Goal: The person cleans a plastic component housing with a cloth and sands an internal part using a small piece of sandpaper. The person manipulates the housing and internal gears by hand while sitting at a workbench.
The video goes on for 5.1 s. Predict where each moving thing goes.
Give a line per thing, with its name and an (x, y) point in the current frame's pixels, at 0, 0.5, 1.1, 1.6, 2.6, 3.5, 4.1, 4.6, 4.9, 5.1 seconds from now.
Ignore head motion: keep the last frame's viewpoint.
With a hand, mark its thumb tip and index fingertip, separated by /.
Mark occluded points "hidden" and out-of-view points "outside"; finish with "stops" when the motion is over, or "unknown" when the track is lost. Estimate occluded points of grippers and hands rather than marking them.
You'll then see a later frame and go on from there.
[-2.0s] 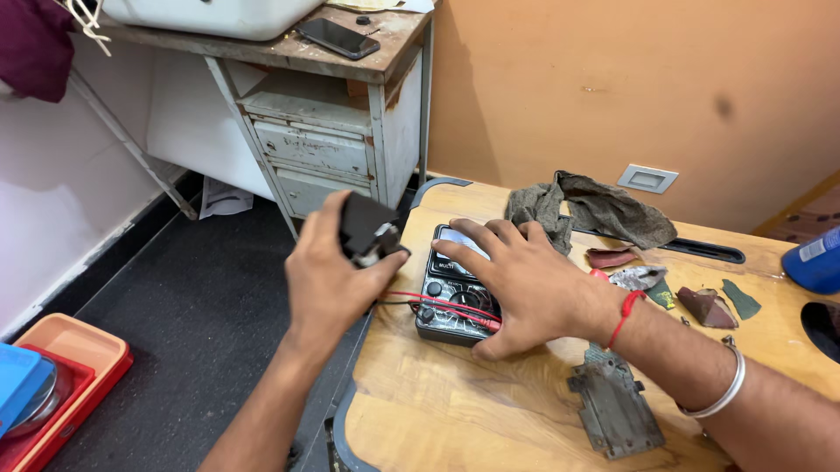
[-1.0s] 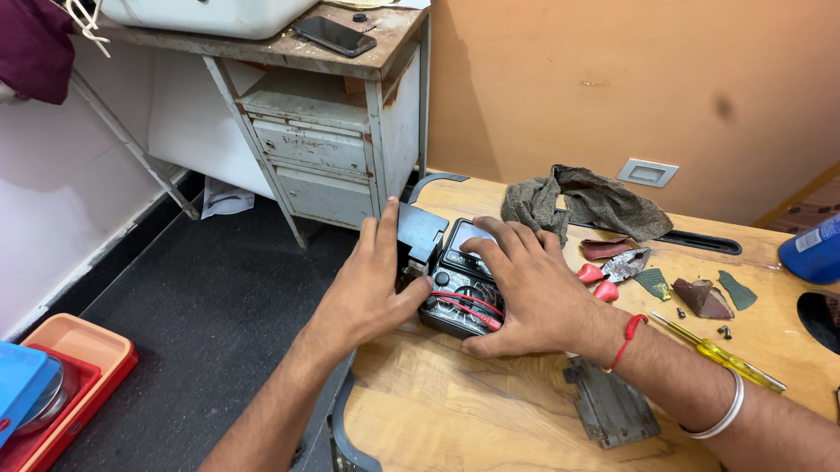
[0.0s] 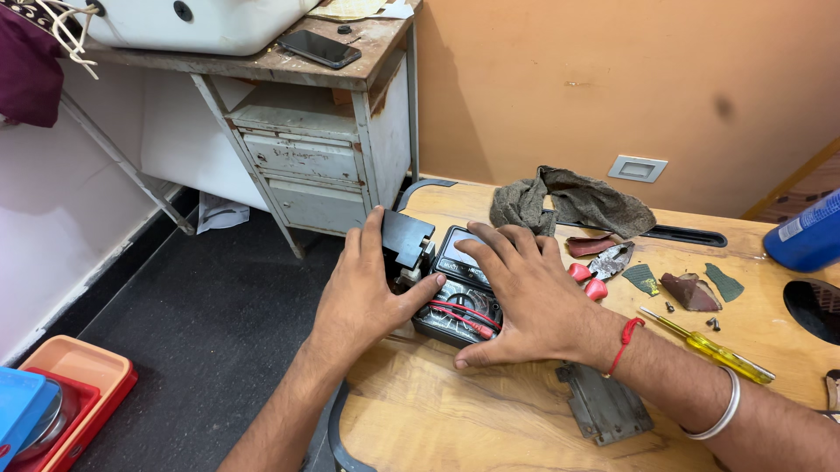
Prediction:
black plastic housing: (406, 245) (401, 245) (394, 248) (391, 248) (384, 270) (419, 291) (408, 299) (435, 302) (414, 314) (402, 312)
analog multimeter with leads: (462, 287) (465, 290) (465, 290) (465, 290) (468, 239) (476, 236) stops
grey-brown cloth: (571, 205) (571, 205) (541, 210) (527, 213) (571, 209) stops
white coil with metal core: hidden hidden hidden hidden (386, 276) (426, 300) (430, 289) (475, 244) (548, 257) (625, 271)
left hand: (439, 284)/(374, 209) (435, 280)/(365, 206) (430, 281)/(363, 213) (420, 271)/(368, 220) (379, 259)/(365, 237) (397, 297)/(403, 276) (394, 291)/(407, 284) (402, 299)/(411, 292) (389, 324)/(376, 290) (378, 324)/(364, 290)
right hand: (458, 362)/(465, 241) (472, 326)/(485, 231) (567, 226)/(574, 189) (536, 238)/(547, 175) (466, 304)/(455, 209) (435, 337)/(433, 265) (437, 313)/(439, 261) (515, 229)/(471, 246) (591, 246)/(532, 245) (677, 267)/(605, 256)

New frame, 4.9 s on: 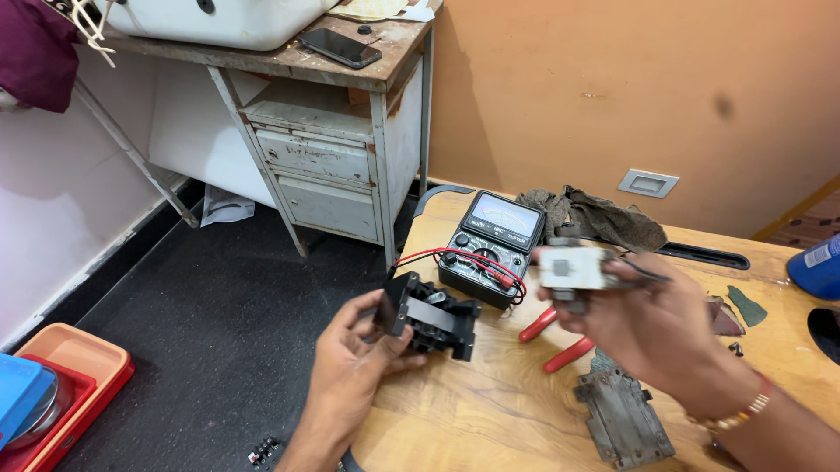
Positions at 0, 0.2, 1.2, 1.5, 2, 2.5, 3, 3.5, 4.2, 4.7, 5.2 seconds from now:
black plastic housing: (429, 319) (416, 316) (394, 310) (395, 308) (412, 304) (411, 300) stops
white coil with metal core: (572, 269) (656, 285) outside outside (808, 318) (805, 324) (804, 327) (805, 317) stops
left hand: (405, 328)/(391, 292) (393, 327)/(378, 292) (376, 324)/(357, 292) (383, 318)/(368, 289) (401, 309)/(379, 282) (406, 306)/(373, 269) (404, 292)/(372, 268) (406, 290)/(383, 265) (425, 317)/(401, 262) (427, 323)/(400, 263) (427, 323)/(393, 260)
right hand: (617, 260)/(555, 255) (706, 286)/(629, 270) outside outside/(819, 316) (778, 306)/(759, 316) (770, 309)/(767, 316) (772, 312)/(772, 311) (765, 354)/(773, 338) (738, 363)/(745, 344) stops

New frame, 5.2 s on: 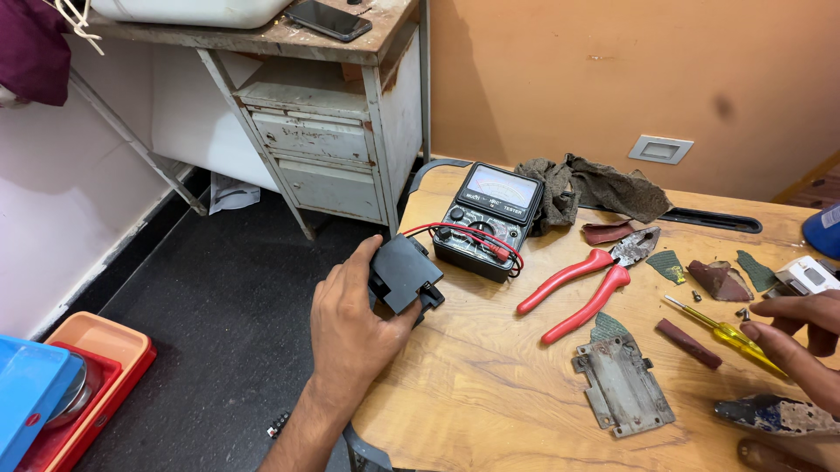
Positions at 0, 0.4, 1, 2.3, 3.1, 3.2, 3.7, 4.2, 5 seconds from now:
grey-brown cloth: (591, 189) (591, 189) (591, 189) (636, 107) (605, 236) (598, 239) (652, 218) (645, 252) (653, 275)
grey metal base plate: (622, 387) (622, 387) (617, 383) (561, 306) (510, 271) (550, 337) (569, 272) (631, 293) (607, 325)
left hand: (417, 300)/(377, 238) (430, 324)/(353, 228) (600, 435)/(564, 389) (515, 241)/(613, 268) (505, 252)/(577, 245) (500, 261)/(587, 258) (542, 247)/(580, 258) (630, 258)/(618, 228) (603, 237)/(601, 267)
right hand: (738, 329)/(755, 307) (755, 307)/(769, 279) (629, 445)/(607, 313) (771, 48)/(756, 59) (505, 293)/(510, 240) (520, 262)/(527, 243) (728, 157)/(676, 185) (644, 247)/(624, 222) (615, 285)/(632, 262)

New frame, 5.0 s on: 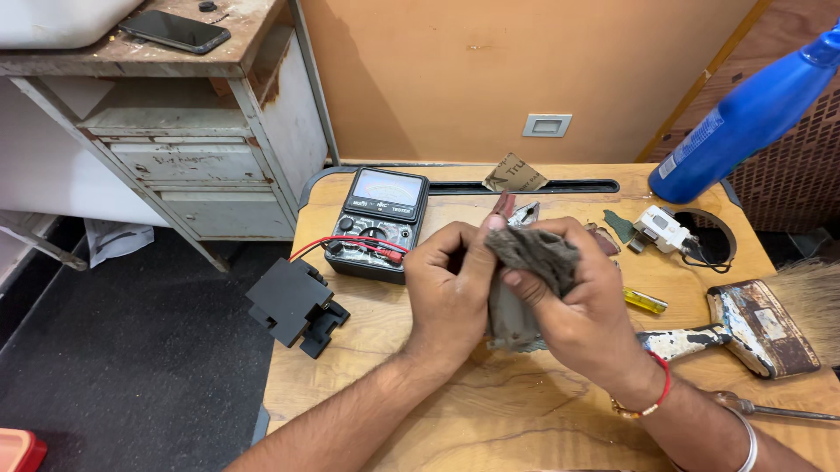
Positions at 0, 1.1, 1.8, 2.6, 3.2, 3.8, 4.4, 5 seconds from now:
grey-brown cloth: (535, 260) (565, 228) (586, 229) (560, 232) (537, 263) (468, 269) (506, 250) (506, 143)
grey metal base plate: (512, 312) (526, 279) (526, 269) (455, 241) (487, 260) (468, 262) (449, 264) (425, 224)
left hand: (491, 229)/(498, 257) (505, 255)/(527, 293) (518, 255)/(467, 212) (454, 222)/(479, 216) (478, 237)/(510, 221) (415, 238)/(513, 229) (471, 250)/(532, 284) (363, 216)/(431, 176)
right hand: (507, 275)/(520, 249) (561, 206)/(560, 241) (575, 219)/(570, 219) (588, 241)/(600, 213) (536, 254)/(566, 246) (473, 284)/(452, 227) (502, 183)/(497, 234) (503, 101)/(525, 88)

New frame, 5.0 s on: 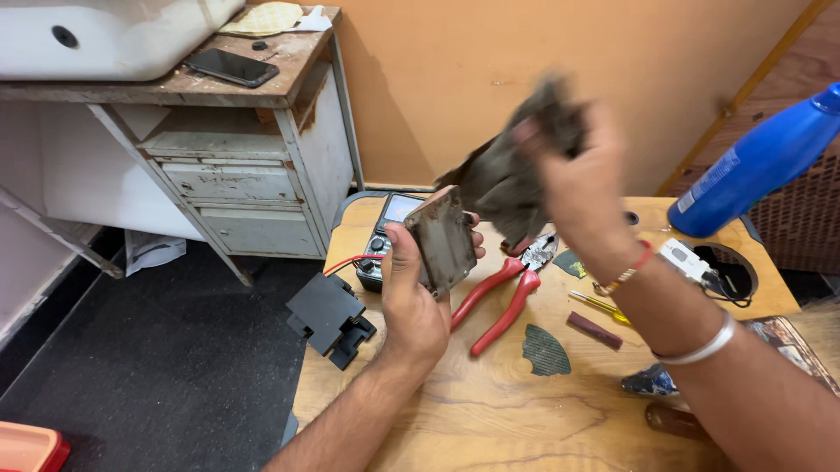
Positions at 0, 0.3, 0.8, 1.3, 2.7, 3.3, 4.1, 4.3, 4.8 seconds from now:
grey-brown cloth: (518, 170) (515, 224) stops
grey metal base plate: (442, 243) (432, 233) (434, 235) (458, 252) (508, 327) (504, 328) (523, 311) (528, 306) (497, 298)
curled red sandpaper piece: (514, 245) (509, 229) (503, 213) hidden (580, 317) (562, 346) (515, 341) (519, 322) (526, 350)
left hand: (387, 233)/(449, 199) (381, 220)/(439, 191) (386, 209)/(443, 195) (423, 222)/(470, 219) (460, 285)/(533, 281) (451, 284)/(525, 281) (483, 280)/(541, 269) (495, 286)/(548, 279) (459, 247)/(526, 255)
right hand: (516, 133)/(537, 121) (498, 205)/(499, 173) (515, 219)/(505, 216) (530, 216)/(523, 207) (599, 319)/(578, 313) (570, 351)/(556, 328) (521, 342)/(532, 339) (522, 325)/(536, 324) (538, 352)/(541, 348)

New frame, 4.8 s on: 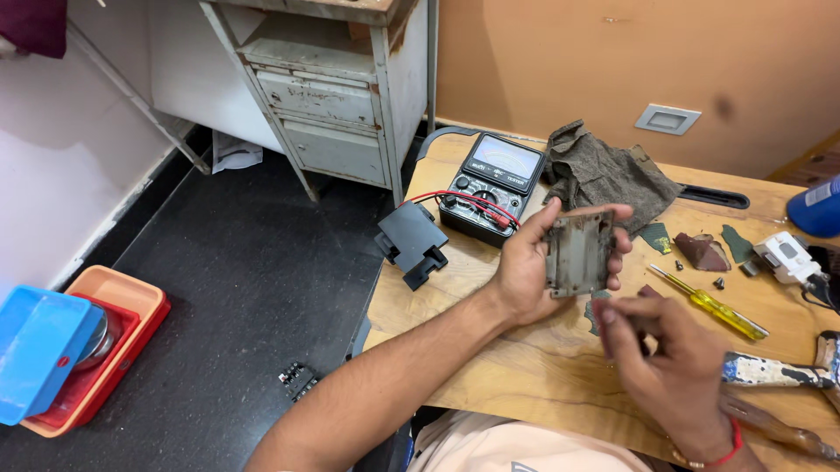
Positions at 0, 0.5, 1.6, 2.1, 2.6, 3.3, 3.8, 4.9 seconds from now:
grey metal base plate: (579, 254) (516, 185) (437, 158) (252, 123) (283, 125) (471, 214) (519, 262) (600, 262)
curled red sandpaper piece: (601, 307) hidden (519, 335) (519, 335) (519, 335) (520, 329) (624, 308) (700, 313)
small metal spring: hidden hidden hidden (395, 363) hidden hidden hidden (498, 250)
left hand: (549, 198)/(621, 217) (449, 134)/(547, 131) (355, 118)/(452, 98) (179, 123)/(216, 125) (213, 125)/(261, 103) (408, 159)/(507, 156) (470, 207)/(557, 204) (564, 206)/(643, 215)
right hand: (611, 312)/(615, 309) (483, 362)/(485, 331) (419, 387)/(410, 369) (413, 391)/(397, 360) (414, 380)/(402, 364) (531, 318)/(543, 300) (598, 316)/(615, 308) (717, 314)/(713, 275)

